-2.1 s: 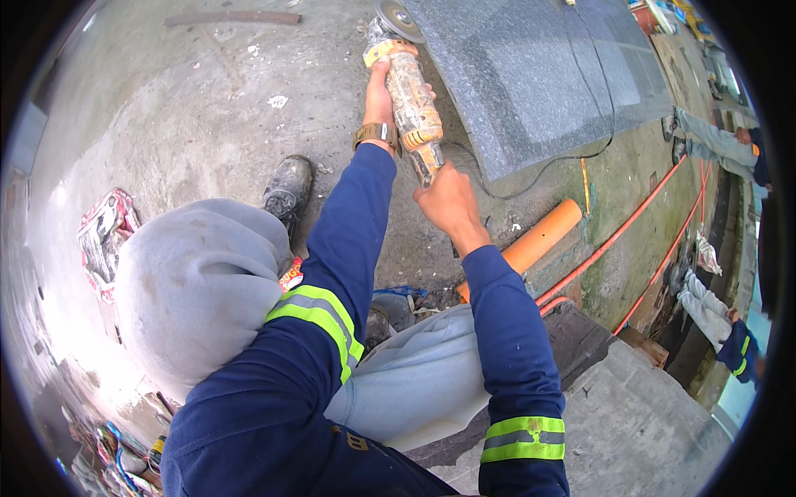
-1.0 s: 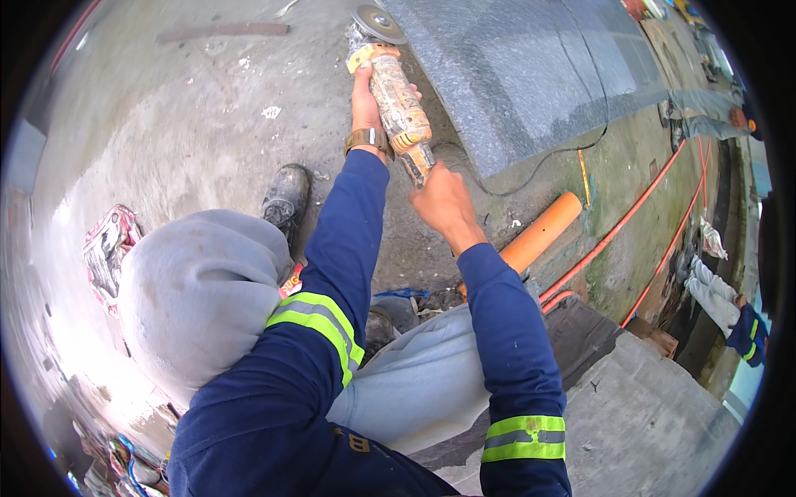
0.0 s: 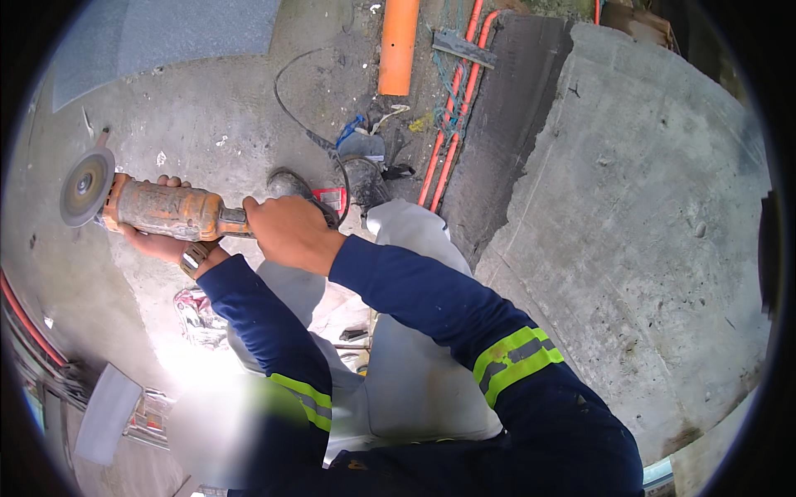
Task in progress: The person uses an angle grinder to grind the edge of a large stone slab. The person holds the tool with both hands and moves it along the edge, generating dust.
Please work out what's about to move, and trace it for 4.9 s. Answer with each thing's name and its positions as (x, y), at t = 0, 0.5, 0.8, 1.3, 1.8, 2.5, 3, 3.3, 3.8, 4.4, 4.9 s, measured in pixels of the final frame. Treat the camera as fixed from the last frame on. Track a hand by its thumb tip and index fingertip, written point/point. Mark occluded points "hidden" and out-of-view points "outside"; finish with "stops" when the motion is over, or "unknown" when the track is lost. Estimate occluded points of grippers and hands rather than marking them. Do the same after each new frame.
orange corded angle grinder: (164, 209) (220, 206) (213, 148) (188, 127) (203, 100) (203, 84) (205, 83) (203, 83) (202, 83) (193, 84) (185, 82)
left hand: (123, 225)/(144, 179) (181, 230)/(198, 186) (172, 177)/(186, 135) (149, 163)/(153, 121) (167, 128)/(177, 90) (161, 110)/(172, 71) (160, 109)/(174, 69) (159, 108)/(173, 68) (156, 107)/(170, 67) (149, 105)/(164, 67) (143, 102)/(158, 66)
right hand: (267, 232)/(261, 209) (316, 222)/(307, 191) (307, 158)/(300, 131) (284, 110)/(271, 93) (291, 93)/(284, 75) (286, 87)/(282, 66) (285, 87)/(281, 66) (283, 88)/(279, 66) (281, 89)/(278, 68) (271, 91)/(270, 69) (261, 90)/(260, 69)

